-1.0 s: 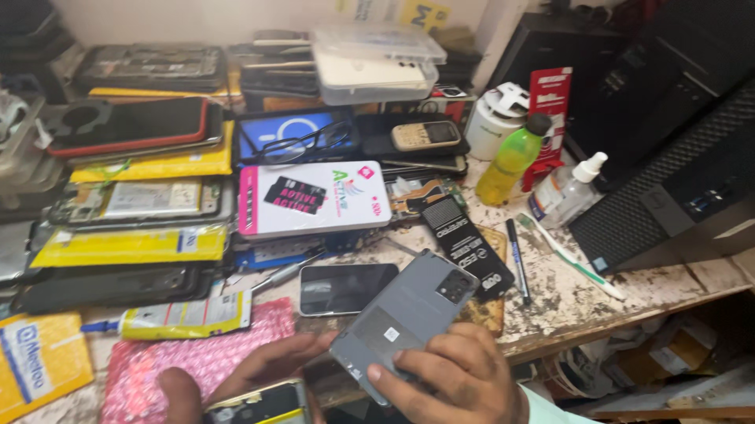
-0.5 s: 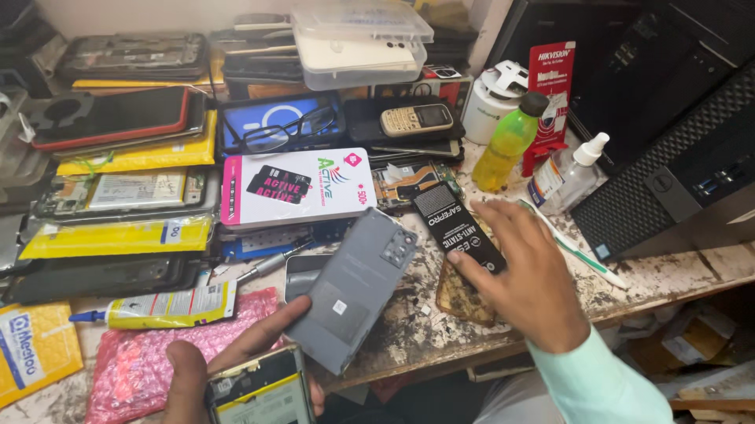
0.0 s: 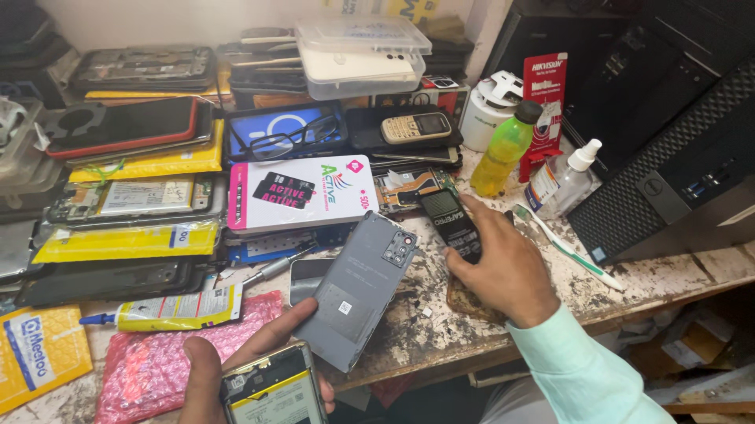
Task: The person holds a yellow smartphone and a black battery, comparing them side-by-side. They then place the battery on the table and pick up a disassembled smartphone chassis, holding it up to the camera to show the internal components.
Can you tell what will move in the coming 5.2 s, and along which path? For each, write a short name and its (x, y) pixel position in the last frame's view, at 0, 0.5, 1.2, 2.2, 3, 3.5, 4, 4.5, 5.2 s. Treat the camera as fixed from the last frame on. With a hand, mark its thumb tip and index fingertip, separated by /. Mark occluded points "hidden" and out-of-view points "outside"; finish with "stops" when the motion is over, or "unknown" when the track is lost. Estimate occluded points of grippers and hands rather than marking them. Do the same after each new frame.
grey phone back panel: (356, 290) (336, 285) (434, 301) (438, 282) (430, 275) (375, 268) (375, 268) (412, 267) (448, 267)
opened smartphone with exposed battery: (274, 392) (256, 390) (358, 379) (344, 346) outside (181, 397) (178, 418) (452, 315) (321, 373)
black anti-static screen protector: (455, 230) (402, 273) (498, 241) stops
yellowed clear phone case: (470, 294) (407, 302) (425, 259) (425, 259) (425, 259) hidden hidden hidden (445, 267)
silver precision screwdriver: (275, 269) (275, 269) (275, 269) (275, 269) (275, 269) (262, 270) hidden hidden (468, 276)
left hand: (182, 338)/(309, 310) (160, 339)/(293, 308) (310, 303)/(366, 297) (258, 258)/(352, 250) outside outside/(119, 290) (47, 367)/(194, 287) (486, 373)/(467, 283) (231, 300)/(299, 283)
right hand: (446, 251)/(467, 189) (419, 274)/(416, 236) (459, 307)/(464, 281) (463, 340)/(462, 314) (439, 307)/(445, 275) (262, 284)/(249, 275) (269, 304)/(255, 283) (472, 265)/(469, 233) (445, 297)/(468, 242)

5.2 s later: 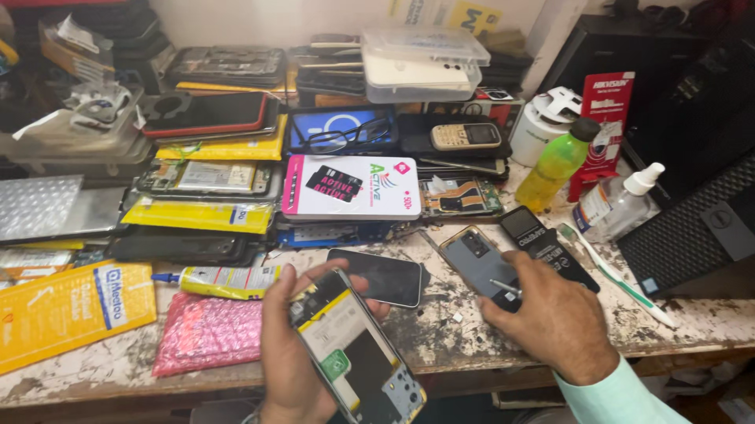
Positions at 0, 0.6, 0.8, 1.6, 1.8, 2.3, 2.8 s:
grey phone back panel: (486, 269) (475, 330) (469, 317) (489, 320) (489, 320) hidden hidden
opened smartphone with exposed battery: (354, 351) (367, 344) (367, 345) (463, 334) (451, 328) (439, 306) (440, 301)
yellowed clear phone case: (484, 269) (470, 332) (465, 317) (489, 323) (489, 323) hidden hidden
silver precision screwdriver: (505, 287) (518, 325) (509, 315) (551, 246) (527, 255) (516, 286) (516, 282)
left hand: (281, 271)/(342, 265) (298, 262)/(350, 256) (281, 270)/(344, 253) (379, 309)/(474, 327) (439, 362)/(440, 299) (467, 366)/(424, 273) (459, 368)/(412, 269)
right hand: (480, 301)/(509, 250) (502, 360)/(488, 300) (498, 353)/(482, 278) (514, 270)/(486, 256) (488, 264)/(463, 239) (473, 322)/(464, 220) (467, 328)/(460, 231)

